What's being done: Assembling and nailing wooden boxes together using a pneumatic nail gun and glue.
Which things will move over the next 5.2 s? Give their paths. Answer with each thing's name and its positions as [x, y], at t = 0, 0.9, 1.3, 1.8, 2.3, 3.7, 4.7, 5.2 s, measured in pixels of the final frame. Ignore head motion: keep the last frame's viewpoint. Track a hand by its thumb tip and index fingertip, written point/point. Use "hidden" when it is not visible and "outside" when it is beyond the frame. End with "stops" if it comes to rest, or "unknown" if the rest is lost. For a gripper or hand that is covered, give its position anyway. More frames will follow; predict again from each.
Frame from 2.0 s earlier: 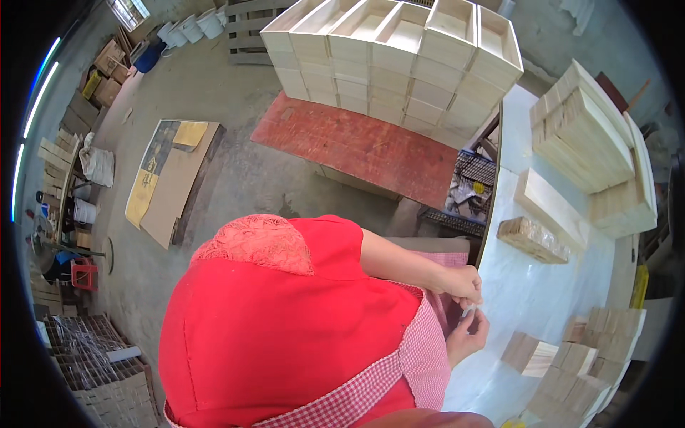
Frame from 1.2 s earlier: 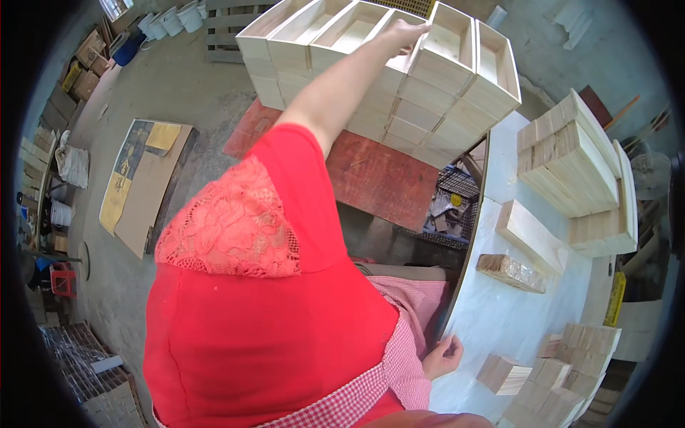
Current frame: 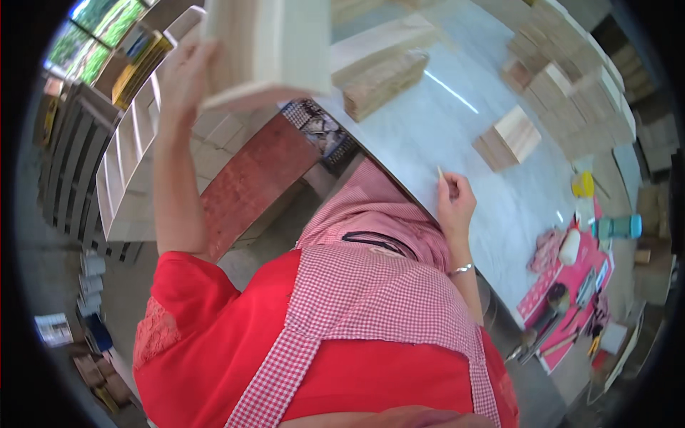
open rectangular wooden box: [265, 48] [470, 130] [488, 145] stops
thin wood sliver: [440, 173] [514, 162] [523, 209] [519, 211] [510, 180] [481, 186] [483, 176] [481, 168]
white glue bottle with red nozzle: [570, 245] [570, 245] [570, 245] [570, 245] [570, 245] [537, 233] [529, 236] [523, 238]
left hand: [216, 41]/[225, 47] [443, 126]/[433, 117] [459, 154]/[456, 148] [511, 212]/[514, 211] [504, 180]/[509, 187] [469, 173]/[481, 184] [470, 166]/[482, 179] [468, 166]/[480, 176]
right hand: [442, 180]/[444, 178] [512, 167]/[514, 166] [525, 213]/[523, 209] [517, 220]/[511, 214] [548, 230]/[556, 230] [541, 251]/[567, 237] [520, 258]/[562, 241] [512, 257]/[557, 239]

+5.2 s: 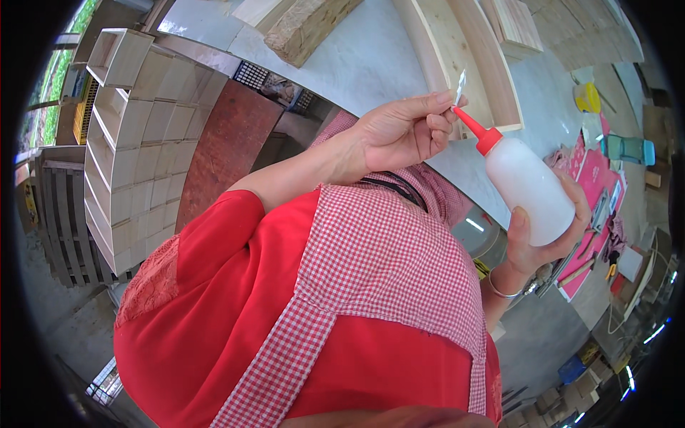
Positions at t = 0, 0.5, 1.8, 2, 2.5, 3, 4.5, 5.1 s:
thin wood sliver: [459, 90] [455, 89] [483, 94] [477, 93] [478, 98] [470, 134] [461, 131] [460, 129]
white glue bottle with red nozzle: [526, 184] hidden [581, 168] stops
left hand: [441, 90]/[460, 100] [438, 91]/[453, 100] [477, 95]/[480, 104] [474, 96]/[477, 105] [474, 100]/[478, 107] [434, 127]/[439, 116] unknown

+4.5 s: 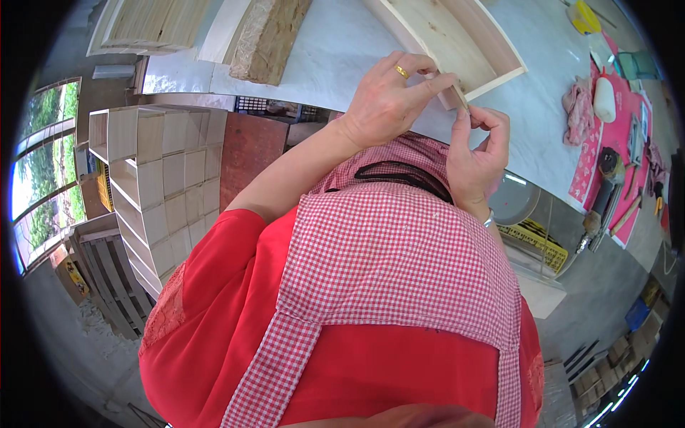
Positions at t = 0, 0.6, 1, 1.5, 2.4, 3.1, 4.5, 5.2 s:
open rectangular wooden box: [449, 41] [449, 41] [449, 41] [449, 41] [463, 50] [467, 44] [460, 47] [466, 47]
thin wood sliver: [460, 95] [459, 94] [459, 94] [460, 93] [463, 86] [475, 83] [466, 87] [466, 87]
right hand: [460, 115]/[469, 111] [460, 113]/[469, 110] [460, 112]/[468, 110] [464, 112]/[471, 108] [474, 109]/[474, 101] [478, 105]/[480, 99] [474, 105]/[479, 104] [471, 106]/[480, 104]

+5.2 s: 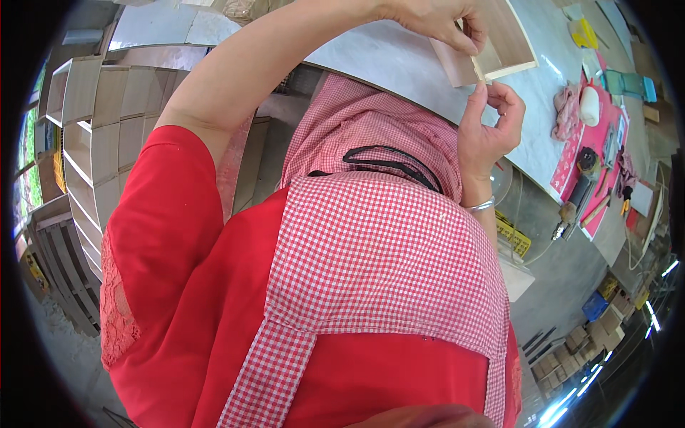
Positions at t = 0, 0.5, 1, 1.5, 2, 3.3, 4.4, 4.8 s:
right hand: [480, 87]/[490, 87] [477, 83]/[484, 85] [478, 87]/[483, 86] [476, 91]/[488, 89] [476, 88]/[481, 90] [483, 90]/[485, 89] [488, 91]/[487, 71] [488, 90]/[487, 71]

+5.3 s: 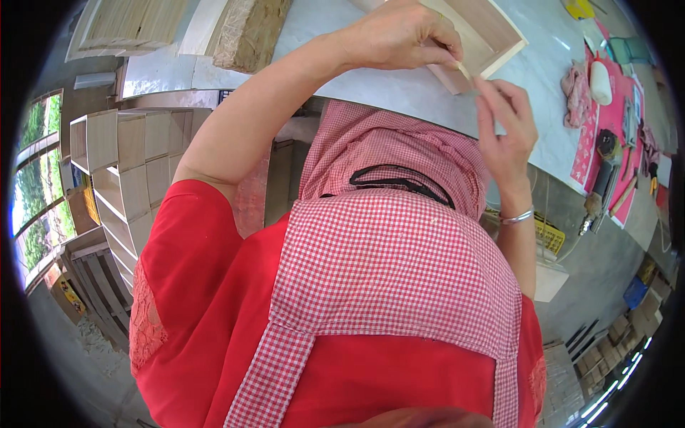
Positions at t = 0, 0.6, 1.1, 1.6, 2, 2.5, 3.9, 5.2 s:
open rectangular wooden box: [462, 28] [424, 1] outside outside [444, 8] [488, 25] [494, 31] [497, 35]
thin wood sliver: [464, 72] [498, 71] [500, 69] [484, 71] [501, 71] [506, 68] stops
pneumatic nail gun: [607, 166] [607, 166] [607, 166] [607, 166] [609, 158] [608, 132] [594, 108] [590, 110]
left hand: [450, 63]/[450, 56] [482, 63]/[486, 54] [486, 61]/[486, 52] [471, 64]/[470, 57] [486, 63]/[484, 54] [492, 59]/[488, 53] stops
right hand: [478, 100]/[478, 75] [491, 75]/[519, 61] [513, 87]/[528, 72] [598, 113]/[599, 124] [597, 161]/[614, 166] [597, 152]/[607, 141] [586, 126]/[597, 100] [580, 126]/[588, 107]

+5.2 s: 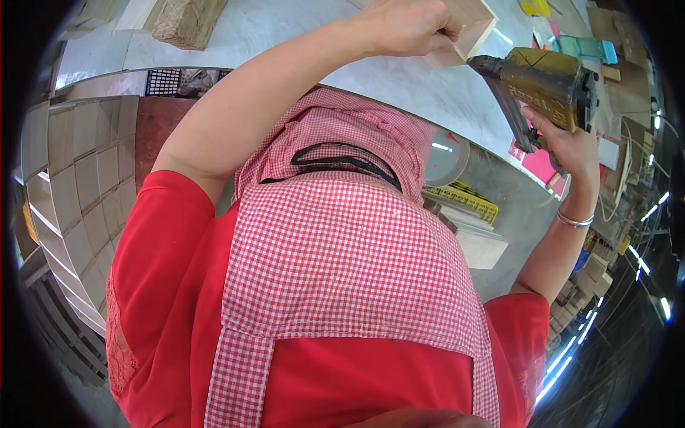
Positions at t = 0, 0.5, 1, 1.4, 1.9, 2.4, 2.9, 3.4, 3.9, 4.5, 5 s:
open rectangular wooden box: [452, 21] [445, 10] outside outside outside outside [395, 1] outside stops
thin wood sliver: [459, 53] [456, 50] [444, 47] [438, 50] [438, 51] [435, 51] [475, 27] hidden hidden hidden hidden
pneumatic nail gun: [541, 94] [559, 122] [548, 140] [538, 137] [537, 142] [549, 146] stops
left hand: [444, 42]/[444, 36] [441, 39]/[439, 32] [433, 47]/[436, 30] [435, 57]/[430, 43] [433, 53]/[433, 41] [424, 44]/[430, 37] [468, 25]/[461, 16] [448, 48]/[492, 12] [453, 53]/[491, 14] stops
right hand: [526, 108]/[534, 92] [544, 128]/[552, 119] [539, 149]/[553, 143] [527, 140]/[545, 140] [535, 141]/[547, 140] [454, 72]/[487, 49] [468, 49]/[481, 34] [474, 27]/[473, 22] [484, 18]/[483, 14] [485, 22]/[487, 23] [501, 27]/[495, 24]

